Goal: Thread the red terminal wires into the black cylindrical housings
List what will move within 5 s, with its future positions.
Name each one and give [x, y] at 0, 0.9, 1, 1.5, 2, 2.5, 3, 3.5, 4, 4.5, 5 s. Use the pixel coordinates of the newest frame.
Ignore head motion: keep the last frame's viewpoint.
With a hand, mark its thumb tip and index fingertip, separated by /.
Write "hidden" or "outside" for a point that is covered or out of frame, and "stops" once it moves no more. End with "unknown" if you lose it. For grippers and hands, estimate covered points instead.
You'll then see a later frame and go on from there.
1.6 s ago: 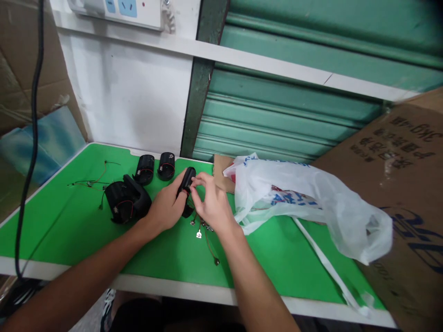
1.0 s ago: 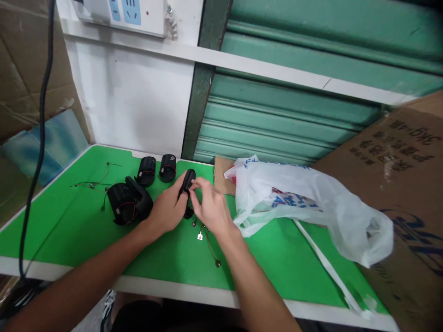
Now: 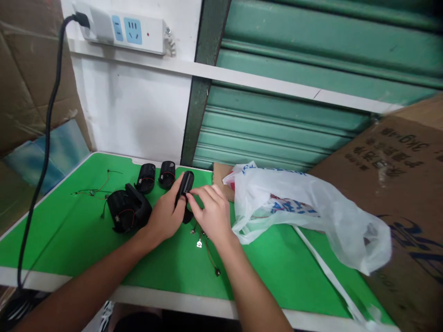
black cylindrical housing: [186, 192] [187, 192] [186, 192] [188, 192] [186, 191] [193, 194] [193, 194] [191, 194] [191, 195] [192, 198] [184, 191]
red terminal wire: [186, 196] [187, 196] [187, 197] [189, 197] [194, 202] [200, 207] [195, 204] [193, 206] [195, 209] [198, 211] [196, 201]
left hand: [183, 196]/[184, 174] [183, 195]/[185, 174] [183, 195]/[185, 174] [184, 195]/[185, 174] [183, 194]/[183, 174] [193, 193]/[193, 175] [192, 191]/[193, 178] [191, 192]/[192, 179] [190, 192]/[192, 179] [194, 193]/[194, 177] [187, 185]/[186, 176]
right hand: [190, 194]/[188, 196] [190, 194]/[188, 195] [190, 193]/[186, 196] [192, 195]/[190, 199] [189, 194]/[186, 198] [200, 188]/[208, 164] [195, 194]/[199, 167] [193, 195]/[198, 169] [192, 195]/[197, 170] [198, 192]/[197, 172] [211, 183]/[207, 175]

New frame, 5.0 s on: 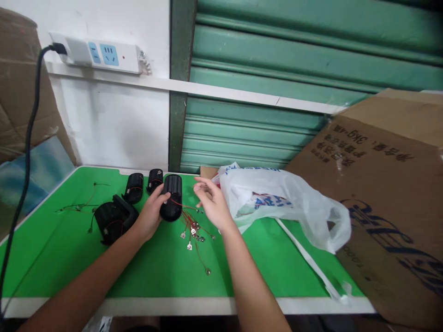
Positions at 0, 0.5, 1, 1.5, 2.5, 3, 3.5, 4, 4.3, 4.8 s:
red terminal wire: [184, 206] [178, 199] [179, 205] [179, 204] [176, 212] [175, 212] [176, 216] [175, 216] [175, 217] hidden
red terminal wire: hidden [188, 217] [193, 203] [197, 200] [195, 192] [197, 191] [183, 201] [179, 203] stops
left hand: [173, 192]/[173, 183] [159, 187]/[166, 182] [165, 192]/[171, 183] [164, 191]/[170, 185] [171, 194]/[177, 189] [171, 194]/[177, 189] [173, 194]/[177, 193] [171, 194]/[175, 194] stops
right hand: [196, 188]/[193, 180] [195, 223]/[196, 227] [195, 209]/[196, 210] [198, 206]/[194, 197] [191, 194]/[191, 184] [192, 190]/[190, 193] [184, 201]/[180, 203] [181, 201]/[177, 205] stops

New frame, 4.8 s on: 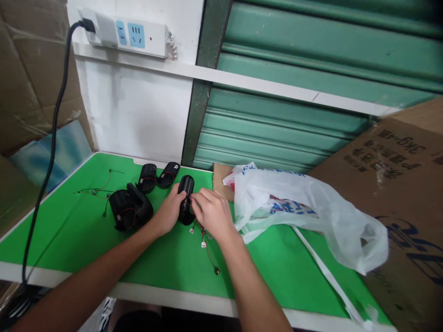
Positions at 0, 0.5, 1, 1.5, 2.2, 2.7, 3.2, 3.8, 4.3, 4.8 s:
red terminal wire: [190, 198] [190, 197] [190, 198] [190, 198] [186, 195] [198, 208] [197, 204] stops
left hand: [185, 191]/[189, 188] [184, 190]/[188, 187] [183, 190]/[189, 188] [182, 190]/[188, 189] [186, 192]/[185, 190] [194, 193]/[191, 180] [191, 192]/[189, 180] stops
right hand: [192, 198]/[191, 200] [193, 198]/[190, 199] [193, 197]/[192, 199] [193, 198]/[191, 200] [190, 197]/[184, 195] [195, 194]/[195, 171] stops

